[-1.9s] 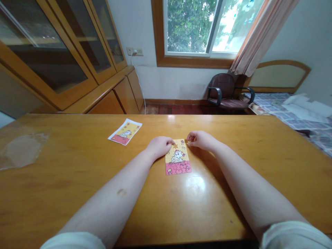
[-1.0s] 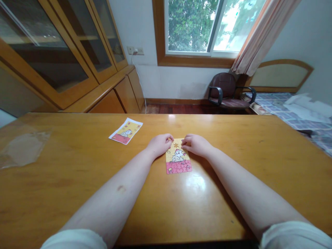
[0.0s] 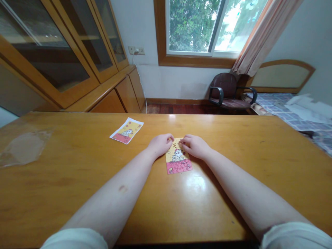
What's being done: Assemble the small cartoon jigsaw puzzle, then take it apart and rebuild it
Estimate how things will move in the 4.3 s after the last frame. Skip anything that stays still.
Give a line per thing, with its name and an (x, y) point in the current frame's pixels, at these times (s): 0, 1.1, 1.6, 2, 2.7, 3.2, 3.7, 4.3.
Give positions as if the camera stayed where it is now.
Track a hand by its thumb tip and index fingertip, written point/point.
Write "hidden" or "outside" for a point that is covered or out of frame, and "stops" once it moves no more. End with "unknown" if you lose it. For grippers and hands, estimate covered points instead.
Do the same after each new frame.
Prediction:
small cartoon jigsaw puzzle: (178, 156) (178, 156) (178, 156) (178, 156) (177, 157) (179, 155) (176, 147) (177, 148)
left hand: (171, 141)/(173, 141) (171, 142)/(172, 140) (171, 142)/(172, 140) (170, 142)/(172, 140) (170, 142)/(171, 140) (170, 145)/(170, 145) (177, 151)/(173, 137) (179, 151)/(175, 137)
right hand: (181, 145)/(179, 144) (180, 149)/(177, 147) (178, 151)/(175, 147) (177, 149)/(176, 148) (175, 148)/(176, 147) (180, 152)/(178, 145) (177, 156)/(176, 138) (178, 153)/(176, 136)

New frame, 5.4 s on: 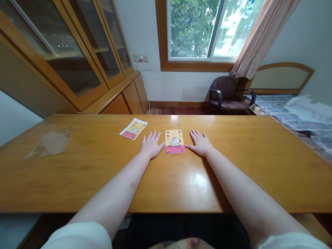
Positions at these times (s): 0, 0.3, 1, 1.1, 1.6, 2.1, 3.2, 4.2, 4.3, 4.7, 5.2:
small cartoon jigsaw puzzle: (175, 142) (175, 142) (175, 142) (175, 142) (175, 141) (175, 142) (175, 149) (175, 138) stops
left hand: (165, 142)/(160, 132) (165, 142)/(160, 132) (164, 137)/(160, 133) (163, 135)/(160, 133) (171, 140)/(166, 131) (168, 139)/(167, 132) (167, 138)/(166, 137) (173, 138)/(172, 132) (173, 140)/(170, 132) (172, 140)/(172, 137) (173, 140)/(174, 132)

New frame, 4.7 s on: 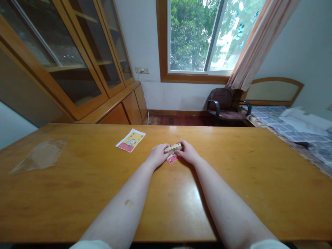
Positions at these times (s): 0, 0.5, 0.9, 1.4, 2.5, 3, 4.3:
left hand: (171, 153)/(171, 149) (172, 154)/(173, 145) (172, 155)/(172, 146) (172, 156)/(172, 149) (170, 150)/(173, 145) (175, 160)/(175, 151) (167, 148)/(171, 146)
right hand: (176, 151)/(176, 145) (177, 151)/(176, 145) (174, 155)/(173, 149) (173, 158)/(170, 148) (181, 146)/(175, 143) (173, 160)/(172, 150) (181, 147)/(176, 145)

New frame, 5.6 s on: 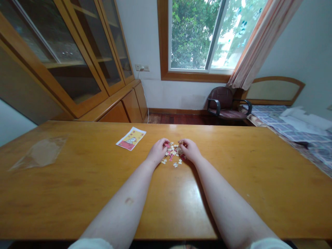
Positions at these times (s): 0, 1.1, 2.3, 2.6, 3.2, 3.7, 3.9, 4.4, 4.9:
left hand: (166, 146)/(169, 144) (167, 148)/(169, 145) (170, 145)/(172, 144) (169, 144)/(171, 143) (165, 151)/(160, 151) (165, 153)/(168, 149) (164, 147)/(166, 146) (165, 158)/(168, 153) (164, 156)/(169, 154)
right hand: (180, 145)/(178, 143) (178, 150)/(177, 147) (171, 153)/(173, 155) (173, 152)/(173, 153) (178, 146)/(179, 149) (177, 145)/(179, 149) (178, 145)/(179, 149) (180, 147)/(181, 143) (180, 151)/(182, 149)

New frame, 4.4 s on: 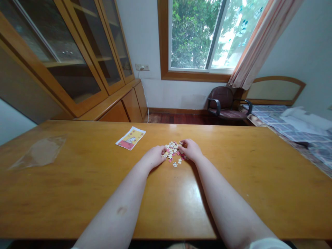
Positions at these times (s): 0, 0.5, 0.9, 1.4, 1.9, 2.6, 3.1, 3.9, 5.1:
left hand: (164, 158)/(167, 153) (164, 155)/(168, 154) (173, 150)/(174, 147) (174, 148)/(175, 148) (170, 147)/(172, 147) (169, 150)/(172, 148) (168, 144)/(171, 143) (174, 151)/(171, 142) (173, 160)/(172, 145)
right hand: (179, 147)/(181, 143) (179, 150)/(182, 148) (177, 149)/(178, 147) (176, 146)/(178, 145) (181, 145)/(181, 144) (176, 152)/(176, 144) (178, 147)/(177, 146) (170, 160)/(170, 143) (172, 167)/(175, 145)

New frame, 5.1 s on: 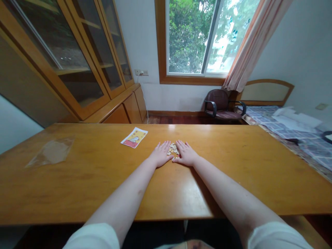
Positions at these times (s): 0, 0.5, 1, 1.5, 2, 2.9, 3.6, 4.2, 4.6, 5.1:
left hand: (173, 156)/(171, 143) (175, 149)/(174, 141) (172, 143)/(170, 138) (177, 149)/(174, 140) (178, 149)/(174, 140) (159, 142)/(158, 133) (165, 143)/(160, 136) unknown
right hand: (172, 162)/(174, 143) (171, 155)/(171, 141) (173, 152)/(176, 137) (169, 158)/(172, 140) (171, 156)/(172, 141) (188, 141)/(189, 133) unknown

